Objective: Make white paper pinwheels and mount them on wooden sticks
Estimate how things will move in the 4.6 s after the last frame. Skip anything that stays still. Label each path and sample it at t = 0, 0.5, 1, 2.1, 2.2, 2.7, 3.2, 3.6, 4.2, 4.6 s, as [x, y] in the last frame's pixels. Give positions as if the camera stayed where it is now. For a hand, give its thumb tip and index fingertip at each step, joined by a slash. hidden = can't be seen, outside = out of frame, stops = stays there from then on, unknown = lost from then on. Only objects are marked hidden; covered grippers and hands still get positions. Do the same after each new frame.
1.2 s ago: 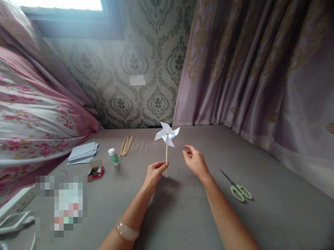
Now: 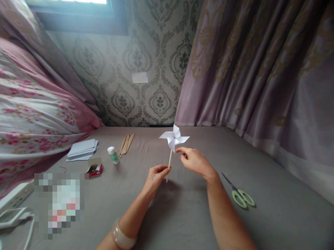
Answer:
white paper pinwheel on a wooden stick: [174, 140] [174, 139] [168, 137] [164, 137] [164, 138] [192, 131] [233, 134] [238, 137] [235, 138] [233, 139]
left hand: [173, 168]/[172, 169] [173, 168]/[172, 169] [170, 166]/[169, 166] [171, 166]/[169, 165] [171, 166]/[170, 165] [167, 167]/[165, 164] stops
right hand: [183, 156]/[176, 153] [188, 152]/[183, 146] [175, 164]/[173, 169] [168, 175]/[167, 174] [170, 174]/[167, 173] [198, 161]/[197, 162] [239, 157]/[243, 156] [249, 158]/[254, 158] unknown

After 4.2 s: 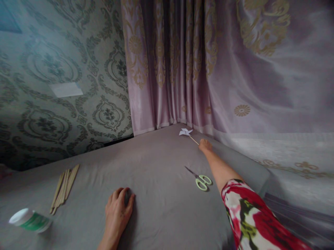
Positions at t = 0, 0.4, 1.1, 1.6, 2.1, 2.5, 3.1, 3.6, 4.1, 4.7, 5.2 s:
left hand: [131, 194]/[129, 189] [131, 194]/[128, 189] [131, 194]/[128, 189] [131, 194]/[128, 189] [131, 194]/[128, 189] [130, 194]/[128, 190] [130, 194]/[128, 189] [131, 198]/[131, 193] [131, 200]/[131, 195] [130, 201]/[132, 198] [132, 199]/[133, 207]

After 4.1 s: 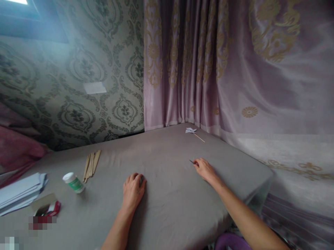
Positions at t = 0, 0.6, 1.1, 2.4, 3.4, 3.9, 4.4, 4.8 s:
left hand: [143, 179]/[143, 176] [143, 179]/[144, 179] [145, 178]/[145, 185] [83, 195]/[86, 199] [22, 197]/[23, 193] [45, 190]/[34, 194] [37, 191]/[31, 195] [34, 190]/[29, 197]
right hand: [195, 165]/[193, 164] [194, 162]/[191, 162] [158, 166]/[160, 170] [153, 181]/[154, 183] stops

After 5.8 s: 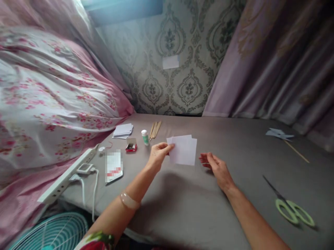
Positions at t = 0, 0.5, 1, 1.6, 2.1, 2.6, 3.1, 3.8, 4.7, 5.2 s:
white paper square: [184, 151] [200, 160] [202, 160] [200, 157] [202, 162] [204, 156] [205, 159] [206, 160] [203, 160] [203, 160]
white paper square: [176, 144] [187, 155] [185, 155] [185, 143] [187, 144] [189, 147] [186, 158] [105, 123] [127, 127] [124, 128]
left hand: [175, 144]/[171, 149] [186, 151]/[183, 146] [187, 153]/[188, 155] [181, 152]/[184, 150] [183, 153]/[185, 151] [187, 155]/[188, 156] [188, 155]/[187, 157] [101, 123]/[101, 123] [124, 131]/[126, 132] [123, 137]/[126, 135]
right hand: [205, 155]/[200, 157] [203, 157]/[202, 157] [203, 157]/[198, 158] [206, 157]/[202, 158] [203, 160]/[203, 162] [203, 158]/[202, 155] [207, 156]/[206, 154] [207, 156]/[207, 158] [205, 155]/[205, 157] [204, 156]/[204, 158]

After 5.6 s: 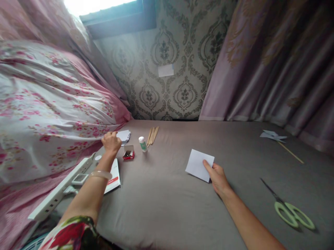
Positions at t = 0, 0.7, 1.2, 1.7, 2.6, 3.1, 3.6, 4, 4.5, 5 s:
green-handled scissors: [286, 207] [286, 207] [286, 207] [286, 207] [286, 207] [286, 207] [278, 195] [225, 169] [217, 182] [210, 185]
white paper square: [200, 165] [206, 164] [215, 160] [202, 162] [188, 157] [178, 148] [182, 150] [186, 141] [188, 154] [193, 153]
left hand: [117, 138]/[118, 133] [176, 159]/[179, 156] [187, 168]/[190, 166] [183, 158]/[188, 167] [187, 160]/[183, 161] [179, 157]/[174, 158] [183, 158]/[178, 158] [191, 152]/[184, 156] [191, 156]/[186, 160] [195, 158]/[189, 162]
right hand: [201, 161]/[201, 163] [207, 157]/[206, 161] [209, 159]/[212, 166] [206, 158]/[201, 164] [218, 168]/[211, 162] [289, 215]/[304, 226] [277, 202]/[285, 209] [213, 169]/[220, 174] [214, 177]/[216, 197] [201, 193]/[216, 203]

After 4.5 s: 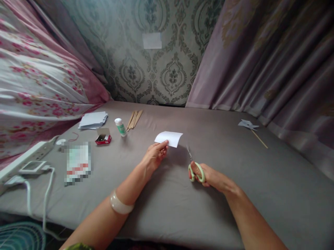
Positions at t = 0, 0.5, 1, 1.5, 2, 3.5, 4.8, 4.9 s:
green-handled scissors: [193, 165] [186, 169] [187, 168] [186, 167] [186, 166] [186, 165] [214, 150] [212, 151]
white paper square: [169, 139] [174, 137] [175, 138] [176, 138] [175, 137] [177, 138] [186, 149] [186, 149]
left hand: [172, 141]/[166, 145] [174, 142]/[168, 147] [176, 145]/[171, 149] [176, 145]/[171, 150] [176, 144]/[171, 149] [177, 146]/[173, 152] [180, 153]/[177, 156] [179, 151]/[175, 154]
right hand: [191, 161]/[192, 179] [178, 176]/[191, 184] [179, 176]/[192, 183] [179, 175]/[192, 183] [179, 174]/[192, 182] [178, 172]/[190, 182] [202, 155]/[204, 159] [200, 157]/[203, 161]

